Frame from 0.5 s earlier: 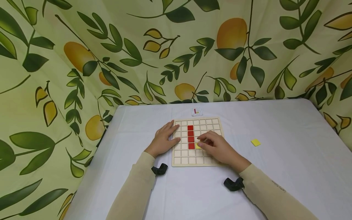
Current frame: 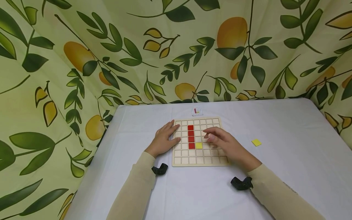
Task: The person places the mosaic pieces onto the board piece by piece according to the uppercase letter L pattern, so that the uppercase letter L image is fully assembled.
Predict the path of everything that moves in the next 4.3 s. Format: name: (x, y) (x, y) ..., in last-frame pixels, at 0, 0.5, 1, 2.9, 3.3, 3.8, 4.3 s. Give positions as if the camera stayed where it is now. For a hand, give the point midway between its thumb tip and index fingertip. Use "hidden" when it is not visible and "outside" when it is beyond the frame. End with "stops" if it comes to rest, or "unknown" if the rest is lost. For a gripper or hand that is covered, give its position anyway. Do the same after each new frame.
yellow square tile: (256, 142) (256, 142) (256, 142) (254, 143) (244, 144) (226, 146) hidden
right hand: (208, 135) (230, 131) (253, 129) (260, 145) (249, 145) (231, 146) unknown

